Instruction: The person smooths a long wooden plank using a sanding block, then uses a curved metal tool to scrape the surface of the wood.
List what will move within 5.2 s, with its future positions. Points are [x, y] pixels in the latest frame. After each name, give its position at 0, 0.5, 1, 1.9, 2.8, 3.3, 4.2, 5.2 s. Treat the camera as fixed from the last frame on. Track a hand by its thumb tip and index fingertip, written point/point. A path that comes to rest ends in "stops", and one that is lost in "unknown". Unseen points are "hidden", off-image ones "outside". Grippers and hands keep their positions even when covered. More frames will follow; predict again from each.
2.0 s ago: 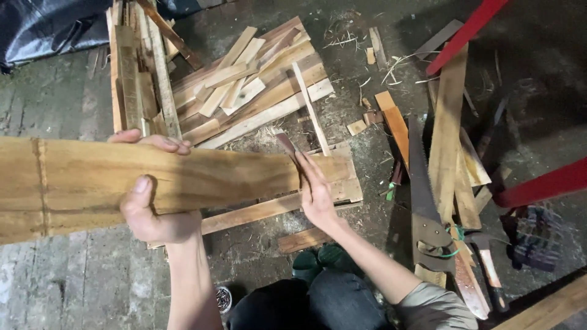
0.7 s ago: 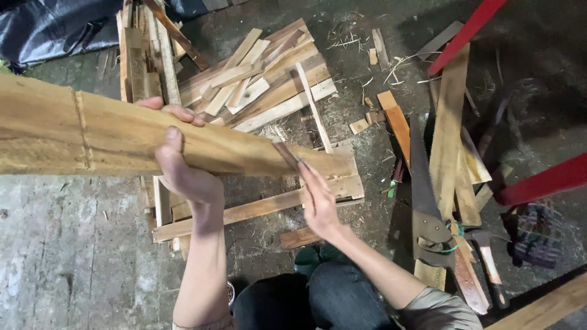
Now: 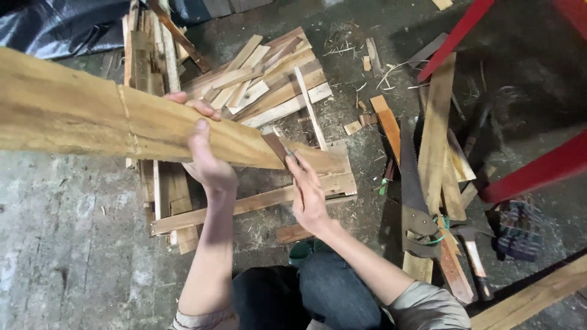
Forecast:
long wooden plank: [179, 131] [160, 131] [146, 126] [112, 120] [103, 141] [108, 134] [114, 133] [121, 152]
brown sanding block: [279, 150] [283, 144] [339, 189] [238, 139] [291, 163] [245, 141] [334, 171] [274, 146]
left hand: [204, 122]/[184, 98] [201, 123]/[181, 100] [183, 118]/[191, 100] outside [3, 110]/outside [19, 98]/[67, 68] [11, 103]/outside [5, 138]/outside
right hand: [297, 177]/[288, 154] [293, 169]/[281, 137] [337, 195]/[332, 179] [252, 163]/[245, 145] [303, 176]/[286, 145] [276, 186]/[260, 163] [334, 188]/[332, 166] [285, 176]/[280, 157]

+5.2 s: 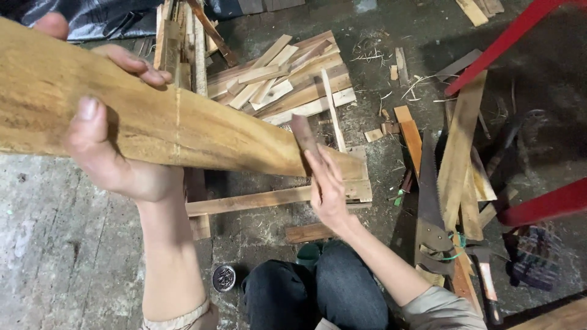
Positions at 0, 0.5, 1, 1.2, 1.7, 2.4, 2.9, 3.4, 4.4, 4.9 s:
long wooden plank: [179, 126] [196, 124] [199, 122] [207, 120] [203, 118] [183, 112] [182, 114] [204, 109] [222, 111] [211, 111]
brown sanding block: [305, 140] [332, 146] [362, 165] [323, 143] [353, 160] [341, 164] [348, 171] [324, 156] [346, 167] [354, 158]
left hand: [90, 100]/[60, 27] [91, 92]/[83, 36] [77, 86]/[106, 67] [76, 96]/[106, 64] [72, 95]/[105, 64] [83, 64]/[51, 14] [79, 70]/[45, 18] [80, 63]/[106, 44] [89, 64]/[116, 45] [83, 70]/[114, 51]
right hand: [313, 171]/[311, 151] [328, 166]/[330, 141] [359, 182]/[362, 155] [323, 161]/[324, 137] [351, 167]/[351, 151] [343, 177]/[342, 158] [346, 190]/[352, 170] [333, 181]/[330, 159] [346, 171]/[343, 154] [355, 162]/[348, 143]

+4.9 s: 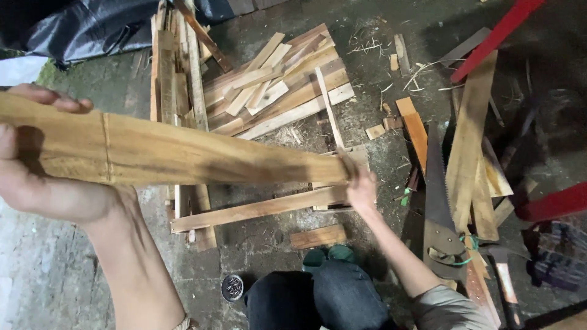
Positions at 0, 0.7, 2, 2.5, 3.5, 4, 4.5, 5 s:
long wooden plank: [165, 153] [160, 166] [147, 164] [123, 172] [132, 155] [134, 160] [160, 156] [155, 147]
brown sanding block: [349, 165] [358, 168] [347, 169] [301, 157] [295, 147] [353, 169] [357, 166] [273, 144]
left hand: [1, 141]/[43, 110] [3, 162]/[36, 132] [15, 153]/outside [21, 157]/outside [38, 137]/outside [28, 143]/outside [1, 146]/[37, 116] [14, 126]/[46, 103]
right hand: [351, 169]/[342, 150] [357, 179]/[358, 161] [343, 168]/[345, 153] [308, 168]/[297, 146] [313, 175]/[311, 149] [354, 178]/[354, 158] [360, 182]/[359, 167] [304, 168]/[298, 163]

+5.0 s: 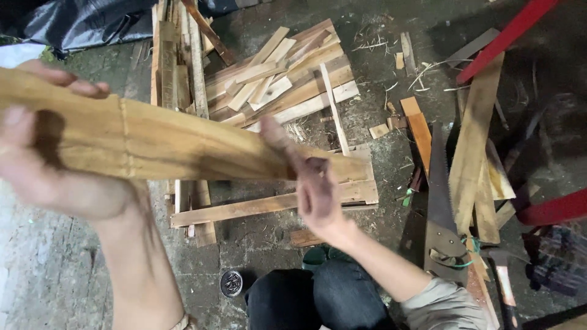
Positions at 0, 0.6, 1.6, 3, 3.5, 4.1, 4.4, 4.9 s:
long wooden plank: [165, 144] [149, 140] [133, 155] [148, 141] [135, 144] [128, 162] [122, 183] [122, 226]
brown sanding block: [280, 142] [319, 151] [352, 172] [356, 179] [329, 165] [362, 174] [320, 159] [327, 160]
left hand: [20, 119]/[54, 95] [60, 94]/[84, 75] [16, 119]/[55, 96] [24, 106]/outside [29, 112]/outside [41, 139]/outside [52, 169]/outside [51, 218]/outside
right hand: [310, 168]/[305, 162] [330, 187]/[327, 161] [357, 203]/[351, 172] [364, 202]/[362, 178] [343, 191]/[342, 166] [364, 191]/[372, 171] [333, 184]/[333, 153] [339, 206]/[334, 172]

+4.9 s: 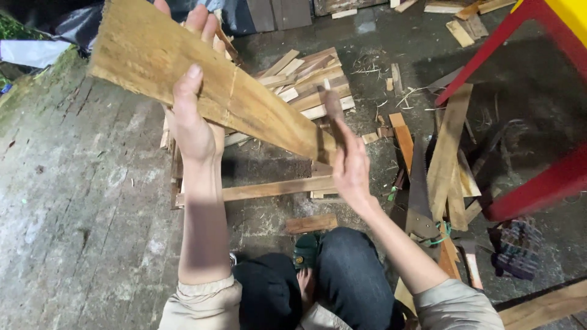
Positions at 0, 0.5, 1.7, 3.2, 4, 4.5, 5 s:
long wooden plank: [220, 92] [217, 69] [232, 71] [223, 69] [223, 69] [218, 70] [219, 74]
brown sanding block: [333, 112] [336, 132] [321, 92] [311, 94] [369, 138] [333, 124] [359, 141]
left hand: [197, 66]/[157, 13] [190, 37]/outside [221, 57]/[215, 44] [211, 60]/[209, 46] [209, 56]/[208, 48] [202, 53]/[201, 45] [192, 62]/[209, 44]
right hand: [338, 150]/[337, 121] [336, 163]/[335, 129] [332, 136]/[328, 99] [321, 136]/[318, 105] [364, 158]/[367, 131] [330, 151]/[333, 125] [343, 159]/[356, 130]

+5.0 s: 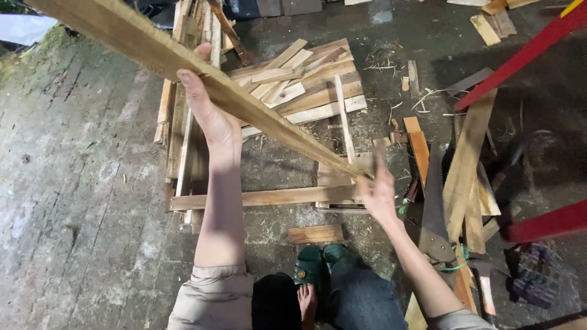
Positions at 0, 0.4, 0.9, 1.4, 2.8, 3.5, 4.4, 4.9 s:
long wooden plank: [220, 89] [244, 81] [206, 80] [205, 117] [229, 84] [233, 100] [233, 101] [218, 87]
brown sanding block: [379, 160] [337, 148] [330, 143] [343, 145] [295, 129] [302, 149] [309, 127] [299, 115]
left hand: [185, 78]/[208, 49] [195, 73]/[184, 56] [200, 89]/[212, 56] [205, 104]/[218, 86] [212, 90]/[231, 59] [186, 96]/[210, 67] [186, 103]/[216, 60] [189, 97]/[228, 62]
right hand: [359, 180]/[376, 148] [336, 170]/[341, 149] [338, 169]/[337, 147] [340, 179]/[340, 154] [308, 143]/[290, 108] [316, 180]/[310, 163] [309, 136]/[304, 105] [310, 134]/[300, 104]

